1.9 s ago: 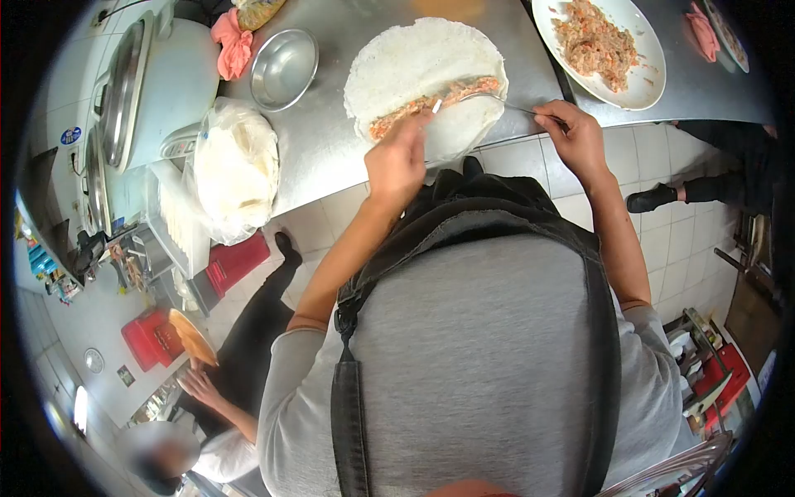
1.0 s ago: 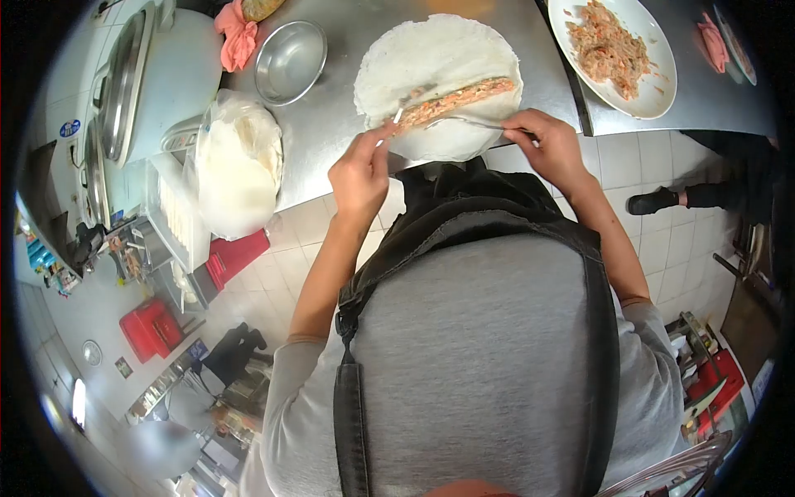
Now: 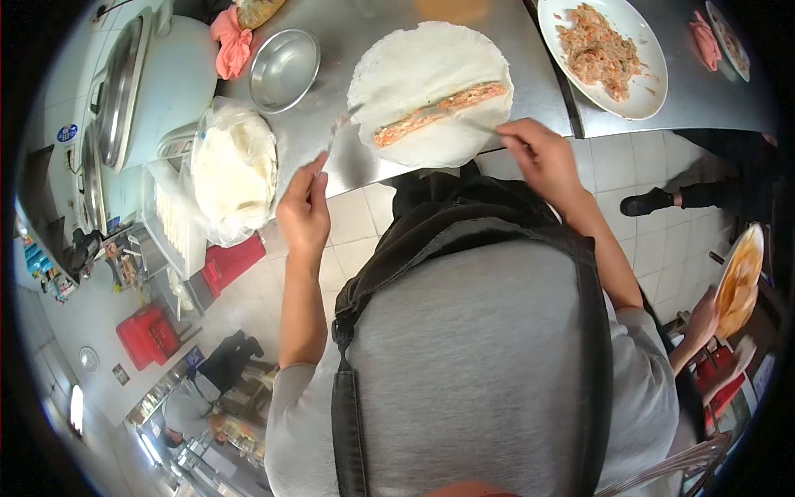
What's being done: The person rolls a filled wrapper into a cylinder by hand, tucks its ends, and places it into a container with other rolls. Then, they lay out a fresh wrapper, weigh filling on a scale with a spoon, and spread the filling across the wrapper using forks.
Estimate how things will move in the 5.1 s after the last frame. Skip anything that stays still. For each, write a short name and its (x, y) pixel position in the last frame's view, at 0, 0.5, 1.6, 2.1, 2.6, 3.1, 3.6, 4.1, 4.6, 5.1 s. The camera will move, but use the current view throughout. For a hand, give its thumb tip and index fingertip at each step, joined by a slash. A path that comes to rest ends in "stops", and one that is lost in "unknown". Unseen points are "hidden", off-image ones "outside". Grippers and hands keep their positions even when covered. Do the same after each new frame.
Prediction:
round white wrapper with filling: (430, 92) (430, 92) (424, 88) (421, 104) (408, 107) (386, 107) (376, 114) (385, 104) (399, 91) (382, 92)
metal fork: (338, 128) (572, 49) (534, 53) stops
metal fork: (470, 122) (615, 89) (612, 101) stops
left hand: (320, 174)/(322, 155) (540, 61)/(565, 52) (417, 164)/(407, 139) (373, 170)/(379, 163) (395, 174)/(396, 166) (382, 126)/(376, 123) (391, 168)/(387, 163) (382, 135)/(378, 131) (379, 98)/(372, 93) (442, 119)/(441, 93)
right hand: (506, 137)/(502, 128) (633, 128)/(629, 106) (462, 144)/(463, 139) (460, 171)/(452, 165) (465, 165)/(453, 158) (464, 111)/(465, 99) (478, 150)/(470, 141) (465, 114)/(470, 103) (460, 85)/(468, 72) (441, 59)/(416, 55)

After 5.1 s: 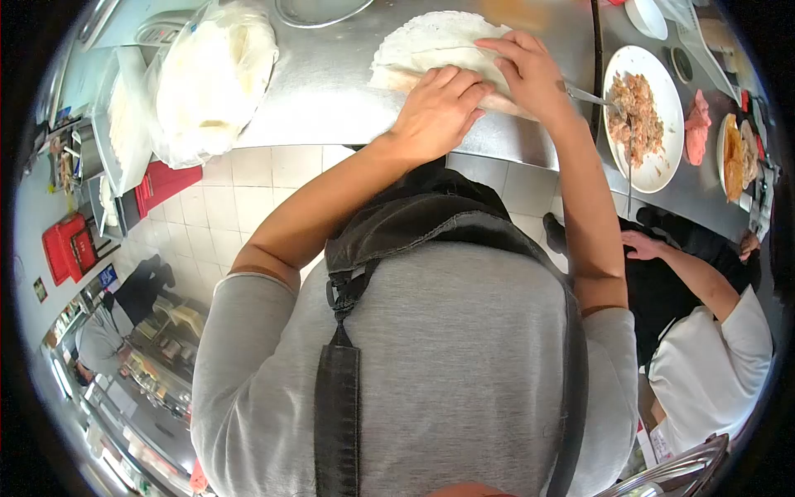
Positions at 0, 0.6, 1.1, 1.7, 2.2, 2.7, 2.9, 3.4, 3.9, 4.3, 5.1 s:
round white wrapper with filling: (447, 60) (458, 62) (474, 73) (458, 75) (460, 76) (446, 85) (435, 71) (429, 80) (426, 73) (436, 93) (457, 103)
left hand: (478, 112)/(494, 88) (487, 112)/(498, 93) (459, 105)/(468, 72) (425, 111)/(429, 89) (449, 113)/(455, 92) (433, 117)/(442, 97) (461, 129)/(470, 108) (477, 137)/(489, 116) (471, 142)/(484, 117) (393, 113)/(400, 91) (436, 125)/(449, 105)
right hand: (502, 54)/(481, 38) (501, 52)/(485, 41) (492, 43)/(475, 32) (445, 41)/(427, 34) (449, 38)/(429, 35) (437, 48)/(419, 39) (450, 61)/(429, 43) (448, 60)/(428, 39) (447, 59)/(428, 39) (427, 62)/(405, 45) (428, 62)/(407, 44)

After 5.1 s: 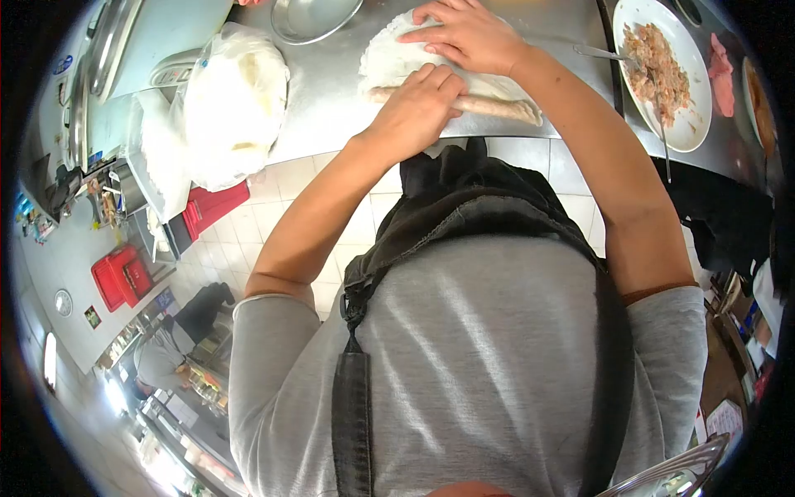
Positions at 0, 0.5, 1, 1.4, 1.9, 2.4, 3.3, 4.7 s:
round white wrapper with filling: (470, 87) (421, 71) (432, 82) (422, 72) (456, 83) (426, 71) (442, 78) (445, 75)
left hand: (453, 112)/(461, 90) (472, 116)/(479, 95) (499, 120)/(503, 100) (479, 121)/(485, 99) (443, 119)/(452, 95) (403, 111)/(417, 81) (406, 113)/(424, 55) (421, 97)/(426, 35)
right hand: (432, 52)/(406, 38) (431, 49)/(406, 38) (431, 50)/(406, 39) (431, 50)/(407, 39) (429, 52)/(407, 35) (453, 85)/(422, 61) (478, 123)/(455, 72) (465, 106)/(446, 86)

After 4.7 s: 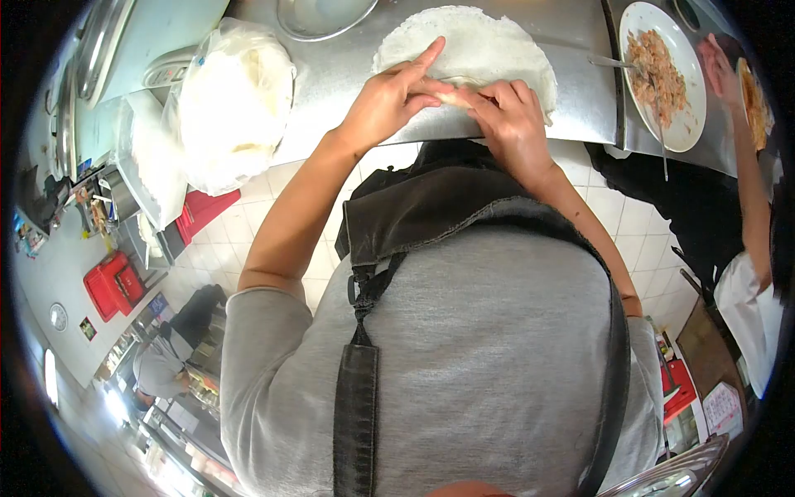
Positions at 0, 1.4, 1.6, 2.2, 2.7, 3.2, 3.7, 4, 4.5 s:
round white wrapper with filling: (462, 77) (475, 63) (472, 60) (476, 53) (475, 46) (477, 38) (458, 72) stops
left hand: (436, 98)/(446, 37) (457, 84)/(471, 22) (458, 75)/(473, 18) (456, 65)/(470, 13) (453, 61)/(467, 5) (446, 51)/outside (426, 104)/(428, 40) (365, 31)/outside (304, 6)/(335, 0)
right hand: (480, 108)/(463, 89) (487, 91)/(480, 71) (484, 87)/(477, 65) (483, 77)/(481, 59) (483, 69)/(479, 52) (486, 57)/(479, 36) (483, 97)/(462, 71) (462, 116)/(444, 80) (461, 117)/(445, 79)

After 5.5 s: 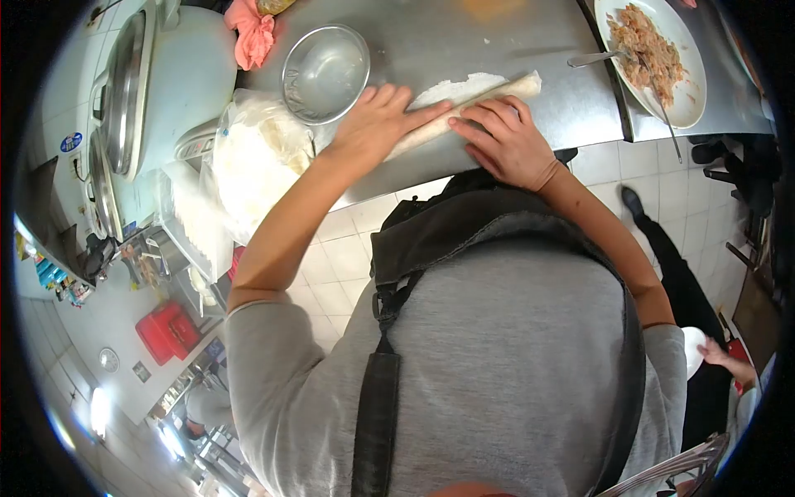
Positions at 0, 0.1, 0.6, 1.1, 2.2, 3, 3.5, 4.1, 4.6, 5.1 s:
left hand: (401, 118)/(448, 104) (375, 137)/(422, 121) (412, 107)/(464, 91) (381, 106)/(433, 86) (461, 61)/(519, 51) (441, 89)/(499, 78) (454, 86)/(511, 77) (392, 99)/(448, 77) (428, 96)/(487, 85) (365, 128)/(416, 107)

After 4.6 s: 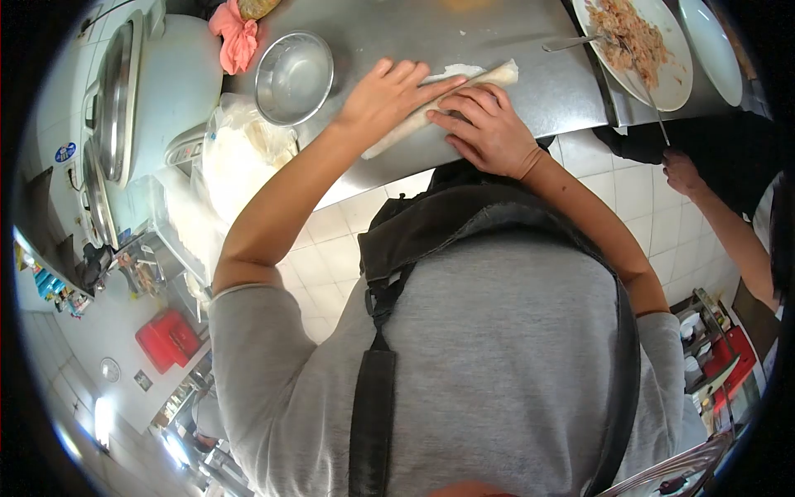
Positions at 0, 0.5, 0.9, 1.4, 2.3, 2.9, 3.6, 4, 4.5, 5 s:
round white wrapper with filling: (437, 103) (433, 104) (427, 108) (418, 94) (417, 90) (441, 117) (400, 53) (356, 54) (385, 40) (343, 66)
left hand: (407, 90)/(464, 76) (347, 125)/(395, 102) (384, 138)/(396, 116) (403, 103)/(387, 59) (413, 102)/(385, 48) (394, 146)/(368, 81) (301, 203)/(261, 179) (313, 125)/(296, 103) (315, 114)/(306, 101) (329, 101)/(314, 63)
right hand: (452, 137)/(431, 112) (454, 134)/(432, 113) (449, 118)/(442, 108) (437, 84)/(429, 79) (434, 88)/(419, 75) (437, 159)/(408, 108) (374, 72)/(366, 49) (364, 88)/(356, 55) (320, 67)/(358, 56) (302, 104)/(310, 76)

